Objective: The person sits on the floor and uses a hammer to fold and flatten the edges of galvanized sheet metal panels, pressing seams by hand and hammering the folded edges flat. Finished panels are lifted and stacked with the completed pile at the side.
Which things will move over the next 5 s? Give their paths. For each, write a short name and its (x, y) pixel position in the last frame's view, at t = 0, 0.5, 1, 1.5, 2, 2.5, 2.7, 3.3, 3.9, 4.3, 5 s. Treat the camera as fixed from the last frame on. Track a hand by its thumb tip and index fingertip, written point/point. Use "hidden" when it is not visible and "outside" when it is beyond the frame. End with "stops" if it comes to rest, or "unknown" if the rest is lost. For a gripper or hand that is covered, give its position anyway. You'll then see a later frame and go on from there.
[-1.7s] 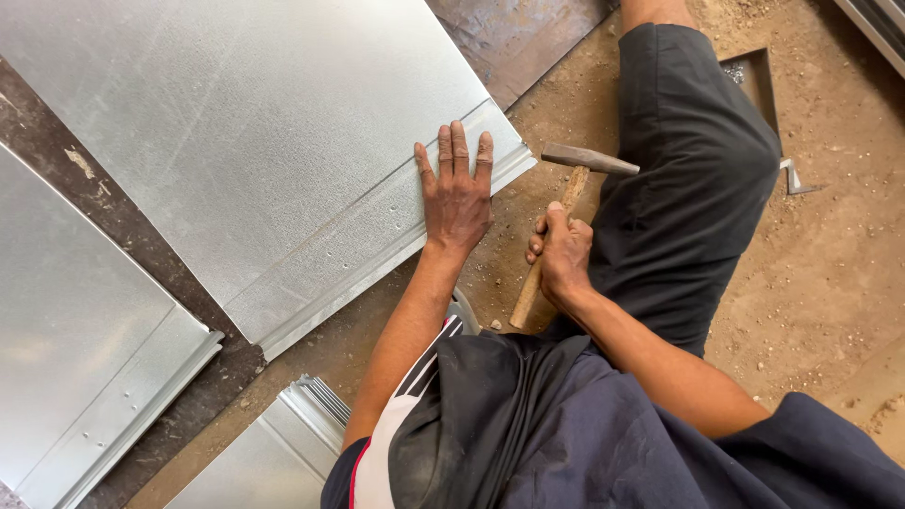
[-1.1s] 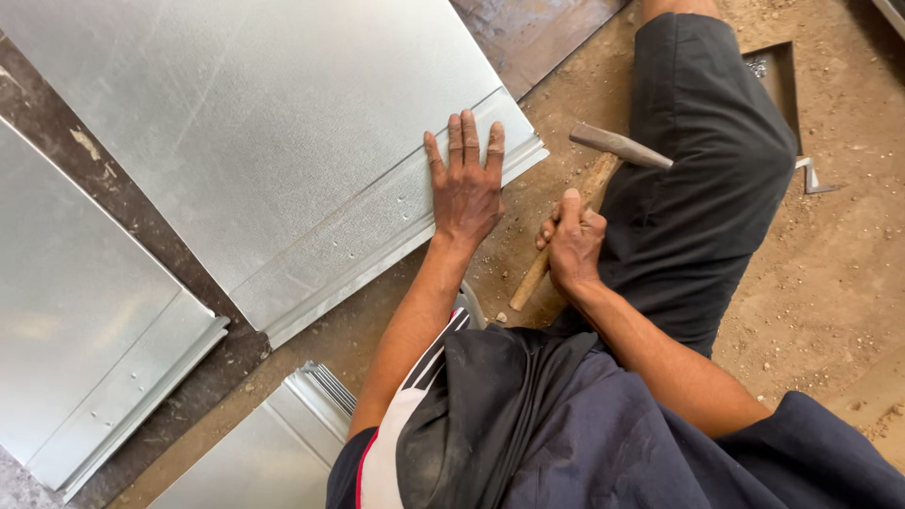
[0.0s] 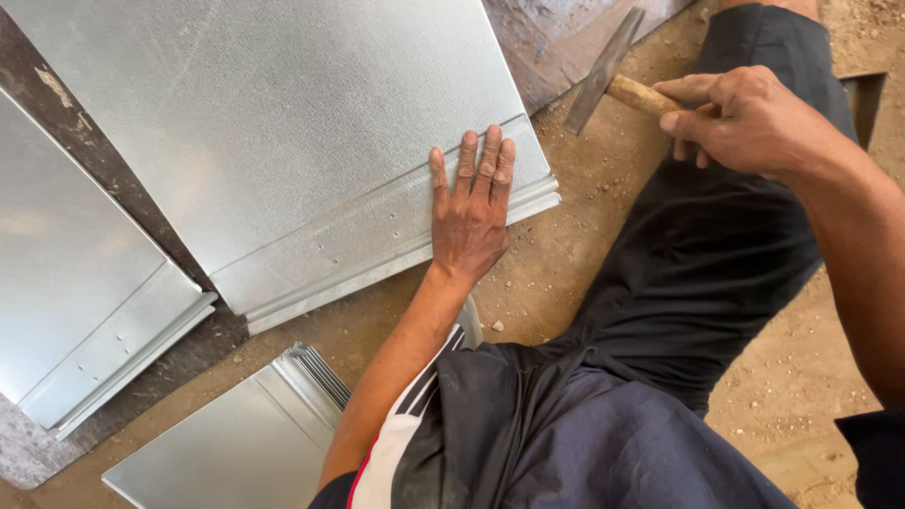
wooden-handled hammer: (636, 95) (610, 141) (613, 149) (643, 200) (627, 199) (600, 210) (616, 205) (589, 224) (574, 235) stops
large galvanized panel with handle: (290, 106) (290, 106) (290, 106) (290, 106) (290, 106) (290, 106) (290, 106) (290, 106) (352, 58) (300, 81) (308, 113)
small L-shaped metal piece: hidden hidden hidden hidden hidden hidden hidden hidden (857, 207) (867, 232) (584, 194)
left hand: (485, 195)/(508, 140) (488, 198)/(509, 152) (483, 201)/(507, 152) (478, 202)/(503, 136) (473, 200)/(501, 133) (471, 207)/(499, 137) (470, 205)/(499, 134) (499, 217)/(508, 137) (525, 221)/(523, 179) (499, 217)/(500, 192) (522, 229)/(517, 218)
right hand: (666, 129)/(660, 97) (648, 148)/(646, 122) (648, 164)/(637, 133) (637, 237)/(639, 202) (632, 228)/(635, 193) (620, 228)/(616, 204) (616, 232)/(613, 205) (618, 229)/(644, 215) (878, 205)/(882, 202) (898, 219)/(888, 217) (599, 189)/(595, 182)

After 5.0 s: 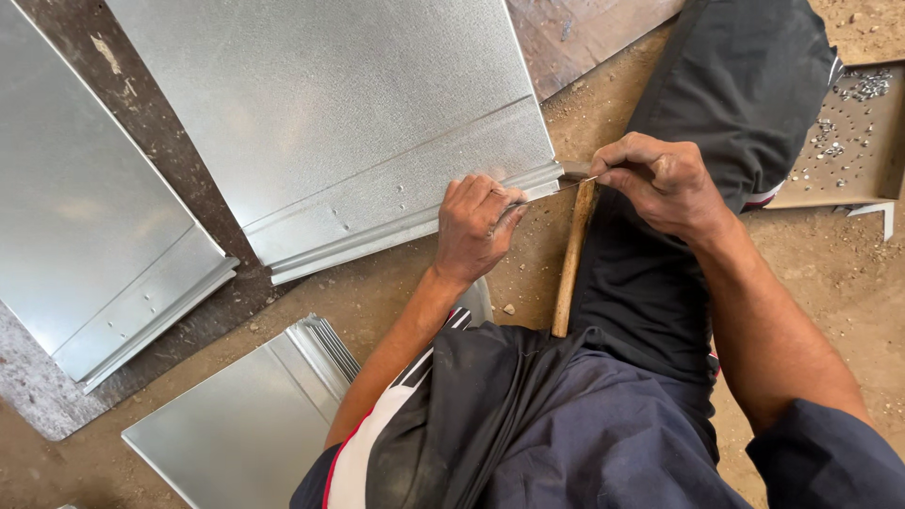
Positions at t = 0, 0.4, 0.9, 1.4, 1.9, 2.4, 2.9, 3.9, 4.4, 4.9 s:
wooden-handled hammer: (578, 223) (578, 223) (578, 223) (675, 208) (657, 215) (706, 195) (634, 220) (624, 219) (605, 200) (595, 204)
large galvanized panel with handle: (318, 78) (328, 83) (323, 80) (299, 67) (294, 61) (290, 64) (299, 68) (298, 91) (305, 56) outside
small L-shaped metal piece: (588, 178) (581, 186) (570, 190) (558, 184) (554, 188) (539, 196) (547, 195) (538, 196) hidden hidden
left hand: (525, 211)/(520, 199) (531, 212)/(525, 196) (542, 202)/(549, 186) (552, 195)/(551, 182) (548, 195)/(545, 185) (530, 203)/(520, 187) (531, 203)/(520, 192) (530, 203)/(517, 193) (371, 206)/(390, 167) outside
right hand: (604, 174)/(599, 166) (593, 180)/(588, 172) (592, 212)/(601, 190) (650, 232)/(643, 253) (641, 250)/(646, 271) (671, 231)/(672, 258) (627, 254)/(636, 274) (623, 259)/(635, 274) (586, 222)/(602, 241) (571, 218)/(582, 235)

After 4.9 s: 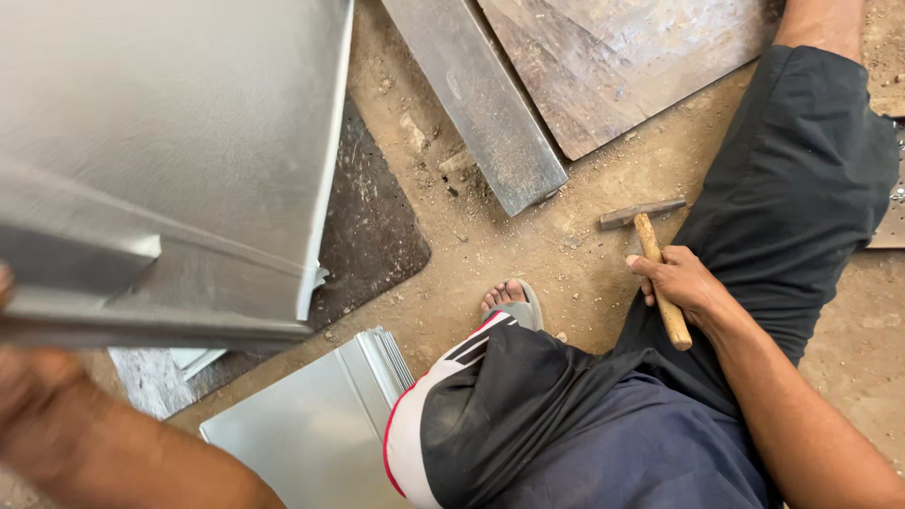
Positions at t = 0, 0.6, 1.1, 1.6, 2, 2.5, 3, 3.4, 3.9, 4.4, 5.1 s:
wooden-handled hammer: (651, 246) (654, 249) (660, 256) (683, 184) (658, 207) (635, 225) (655, 215) (639, 214) (630, 130) (624, 128) (648, 131)
large galvanized panel with handle: (163, 141) (337, 105) (397, 104) stops
left hand: (58, 311)/(6, 295) (306, 235)/(299, 222) (472, 271)/(486, 273) (574, 220)/(550, 137) (555, 232)/(546, 151) (536, 223)/(544, 152) (537, 222)/(546, 151) (533, 219)/(543, 150) (538, 219)/(546, 147) stops
right hand: (627, 259)/(639, 276) (633, 269)/(645, 285) (645, 272)/(656, 289) (662, 228)/(664, 236) (638, 237)/(656, 254) (628, 254)/(650, 271) (635, 251)/(645, 281) (628, 251)/(643, 282) (615, 167)/(619, 196) (609, 165)/(617, 197) (627, 164)/(639, 190)

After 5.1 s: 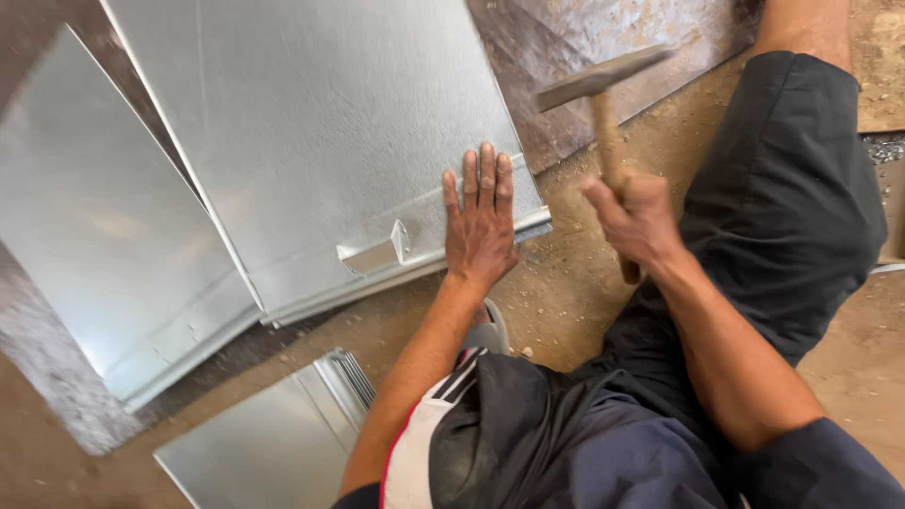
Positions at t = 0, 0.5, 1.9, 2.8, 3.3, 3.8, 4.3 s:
wooden-handled hammer: (608, 137) (632, 169) (635, 174) (602, 243) (590, 241) (663, 230) (636, 229)
left hand: (498, 224)/(500, 157) (504, 219)/(510, 161) (504, 221)/(507, 163) (523, 202)/(523, 126) (522, 197)/(522, 125) (522, 212)/(523, 131) (514, 214)/(516, 138)
right hand: (586, 174)/(599, 201) (640, 184)/(635, 151) (637, 194)/(634, 160) (587, 242)/(588, 251) (581, 240)/(583, 252) (667, 231)/(658, 262) (656, 218)/(652, 256)

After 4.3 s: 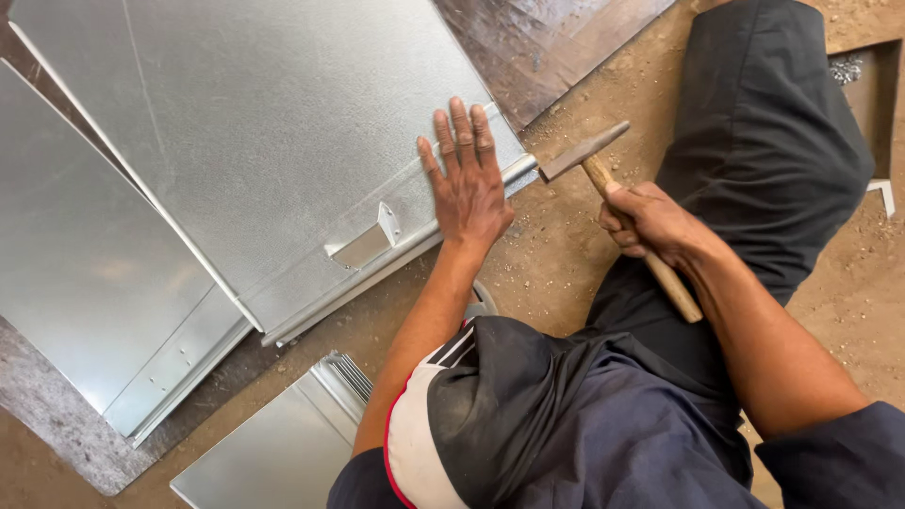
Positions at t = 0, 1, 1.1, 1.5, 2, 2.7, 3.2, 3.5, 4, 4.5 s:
wooden-handled hammer: (605, 184) (629, 171) (645, 151) (623, 164) (603, 188) (604, 182) (624, 169) (621, 174) (611, 178) (584, 309)
left hand: (483, 189)/(469, 108) (478, 191)/(467, 111) (478, 192)/(467, 109) (474, 193)/(464, 113) (472, 198)/(464, 116) (470, 202)/(462, 122) (467, 197)/(463, 118) (467, 197)/(464, 118) (469, 195)/(464, 117) (499, 189)/(464, 101)
right hand: (623, 170)/(625, 208) (617, 179)/(621, 205) (614, 172)/(625, 200) (594, 201)/(612, 225) (593, 212)/(607, 235) (592, 208)/(607, 225) (593, 206)/(607, 224) (589, 210)/(602, 223) (587, 212)/(608, 230) (804, 158)/(818, 143)

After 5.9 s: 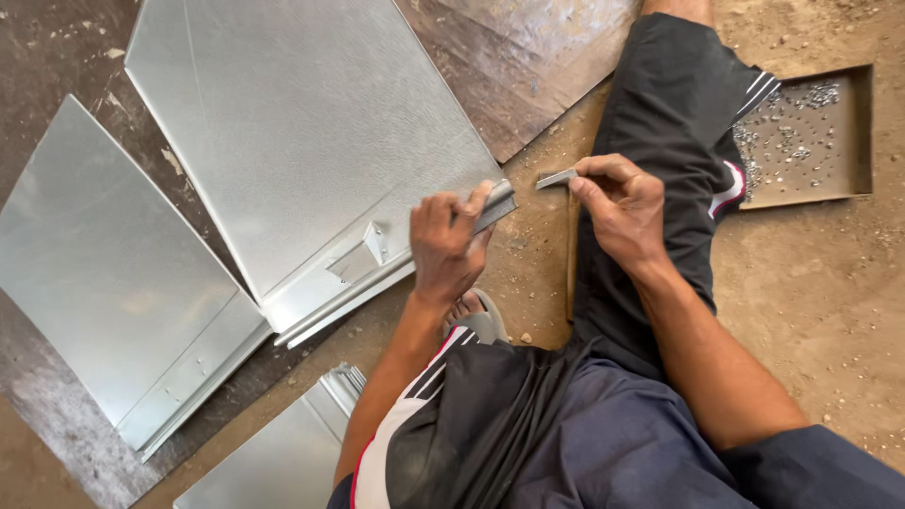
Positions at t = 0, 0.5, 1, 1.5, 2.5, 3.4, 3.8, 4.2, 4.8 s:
wooden-handled hammer: (573, 240) (573, 240) (573, 240) (573, 240) (572, 207) (724, 201) (751, 181) (754, 191) (625, 258)
large galvanized panel with handle: (304, 148) (275, 167) (287, 165) (288, 166) (296, 172) (283, 176) (295, 191) stops
small L-shaped metal piece: (559, 178) (475, 230) (488, 230) (482, 252) (503, 230) (518, 228) (509, 237) (511, 239) (513, 245)
left hand: (494, 225)/(486, 183) (456, 262)/(416, 212) (465, 269)/(431, 221) (467, 271)/(437, 222) (470, 268)/(437, 218) (483, 260)/(459, 211) (484, 262)/(462, 213) (489, 262)/(467, 213) (491, 264)/(475, 213)
right hand: (570, 175)/(572, 165) (502, 222)/(504, 209) (512, 225)/(511, 211) (505, 231)/(505, 222) (548, 234)/(560, 230) (725, 259)/(706, 309) (718, 236)/(696, 291) (707, 249)/(693, 307) (647, 285)/(649, 333)

